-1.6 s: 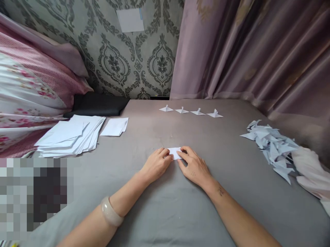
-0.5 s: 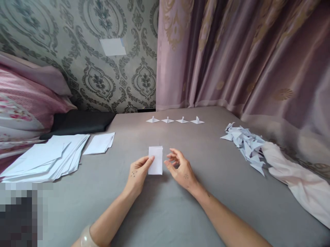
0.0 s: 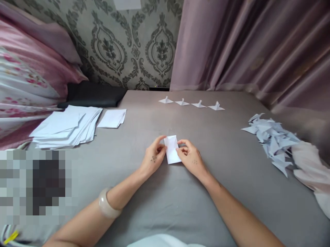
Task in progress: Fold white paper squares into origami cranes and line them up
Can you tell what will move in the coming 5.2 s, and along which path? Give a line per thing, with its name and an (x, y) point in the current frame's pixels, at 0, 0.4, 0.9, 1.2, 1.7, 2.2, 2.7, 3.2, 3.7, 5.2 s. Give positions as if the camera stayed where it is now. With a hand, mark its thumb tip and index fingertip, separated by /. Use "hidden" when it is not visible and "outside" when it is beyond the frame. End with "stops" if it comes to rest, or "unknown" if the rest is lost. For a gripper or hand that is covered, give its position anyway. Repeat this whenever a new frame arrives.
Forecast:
left hand: (167, 147)/(167, 138) (162, 151)/(170, 149) (165, 151)/(170, 150) (167, 152)/(167, 154) (168, 150)/(165, 154) (167, 151)/(165, 151) (169, 151)/(167, 151) (167, 151)/(172, 152) (170, 148)/(167, 138) (164, 150)/(171, 149)
right hand: (177, 149)/(177, 145) (180, 154)/(174, 147) (180, 154)/(174, 148) (179, 151)/(178, 155) (176, 150)/(178, 152) (176, 150)/(179, 153) (178, 149)/(175, 137) (175, 153)/(186, 128) (175, 149)/(176, 141) (177, 152)/(176, 153)

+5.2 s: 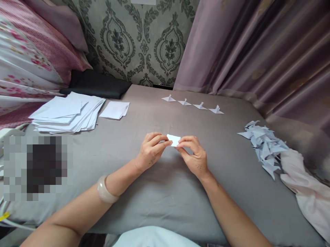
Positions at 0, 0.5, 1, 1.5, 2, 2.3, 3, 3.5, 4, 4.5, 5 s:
white folded paper square: (174, 140) (174, 140) (174, 143) (164, 138) (169, 139) (168, 138) (167, 138) (167, 138) (170, 142) (167, 139) (166, 138)
left hand: (166, 143)/(173, 143) (165, 142)/(171, 142) (171, 141)/(172, 138) (163, 133)/(164, 133) (166, 136)/(168, 133) (165, 134)/(167, 133) (165, 133)/(166, 131) (164, 133)/(166, 131) (169, 136)/(168, 134) (166, 136)/(165, 135) (155, 133)/(154, 127)
right hand: (179, 146)/(178, 148) (181, 146)/(183, 142) (180, 144)/(176, 143) (175, 151)/(169, 151) (176, 146)/(174, 138) (177, 145)/(177, 140) (178, 143)/(177, 143) (177, 145)/(176, 143) (171, 148)/(167, 146) (172, 147)/(169, 141) (184, 140)/(179, 135)

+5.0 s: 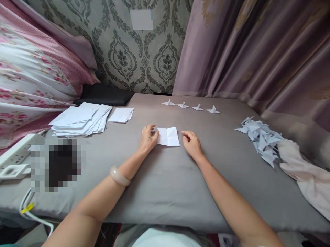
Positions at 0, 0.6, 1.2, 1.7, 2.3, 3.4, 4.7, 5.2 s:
left hand: (158, 132)/(156, 127) (160, 135)/(162, 133) (159, 137)/(168, 136) (158, 137)/(167, 136) (165, 140)/(167, 139) (169, 144)/(167, 146) stops
right hand: (184, 137)/(179, 133) (179, 139)/(174, 135) (178, 141)/(171, 134) (178, 140)/(171, 134) (180, 141)/(172, 135) (177, 144)/(173, 145) (176, 148)/(173, 145) (175, 144)/(175, 145)

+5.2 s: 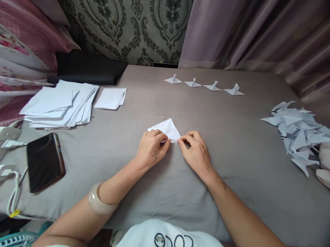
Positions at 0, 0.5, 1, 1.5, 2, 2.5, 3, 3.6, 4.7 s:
white folded paper square: (167, 130) (167, 130) (168, 131) (166, 131) (166, 131) (170, 131) (171, 131) (171, 131) (176, 125)
left hand: (169, 139)/(167, 142) (169, 138)/(166, 139) (169, 138)/(166, 140) (167, 142)/(162, 143) (156, 143)/(162, 145) (163, 135)/(164, 121) (167, 142)/(171, 143) (171, 151)/(174, 144) (164, 137)/(170, 132)
right hand: (180, 140)/(179, 141) (180, 140)/(181, 141) (187, 139)/(180, 139) (181, 146)/(170, 143) (182, 148)/(168, 141) (183, 150)/(168, 143) (183, 150)/(170, 146) (196, 149)/(182, 149) (185, 137)/(177, 138)

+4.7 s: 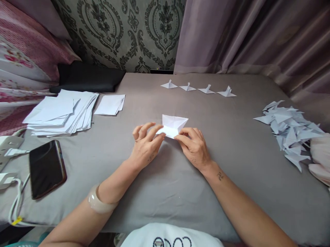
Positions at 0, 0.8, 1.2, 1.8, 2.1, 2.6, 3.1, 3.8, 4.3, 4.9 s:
white folded paper square: (172, 128) (169, 132) (168, 133) (168, 131) (169, 130) (171, 131) (173, 130) (173, 132) (173, 131) (169, 134)
left hand: (161, 139)/(167, 135) (162, 140)/(166, 144) (169, 143)/(169, 144) (170, 137)/(169, 139) (169, 140)/(168, 130) (164, 136)/(166, 124) (169, 144)/(174, 143) (175, 152)/(179, 144) (172, 147)/(173, 145) (165, 143)/(170, 146)
right hand: (182, 138)/(174, 140) (186, 142)/(178, 143) (181, 144)/(179, 145) (182, 141)/(180, 142) (183, 148)/(174, 148) (180, 148)/(172, 141) (184, 149)/(174, 146) (194, 152)/(184, 153) (180, 142)/(181, 140) (186, 142)/(179, 143)

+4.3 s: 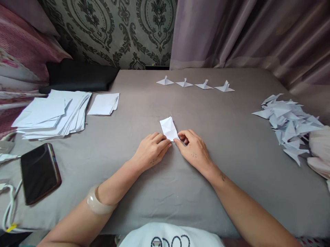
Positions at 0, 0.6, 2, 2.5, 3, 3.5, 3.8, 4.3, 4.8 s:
left hand: (169, 146)/(170, 143) (162, 142)/(167, 145) (169, 137)/(167, 131) (160, 137)/(166, 132) (168, 143)/(171, 142) (171, 150)/(175, 144) (172, 150)/(178, 142) (163, 141)/(169, 140) (169, 143)/(168, 144)
right hand: (177, 140)/(178, 138) (183, 140)/(176, 141) (181, 142)/(175, 143) (180, 146)/(172, 141) (183, 148)/(173, 146) (195, 152)/(184, 153) (187, 141)/(182, 139) (183, 139)/(175, 139) (180, 142)/(178, 144)

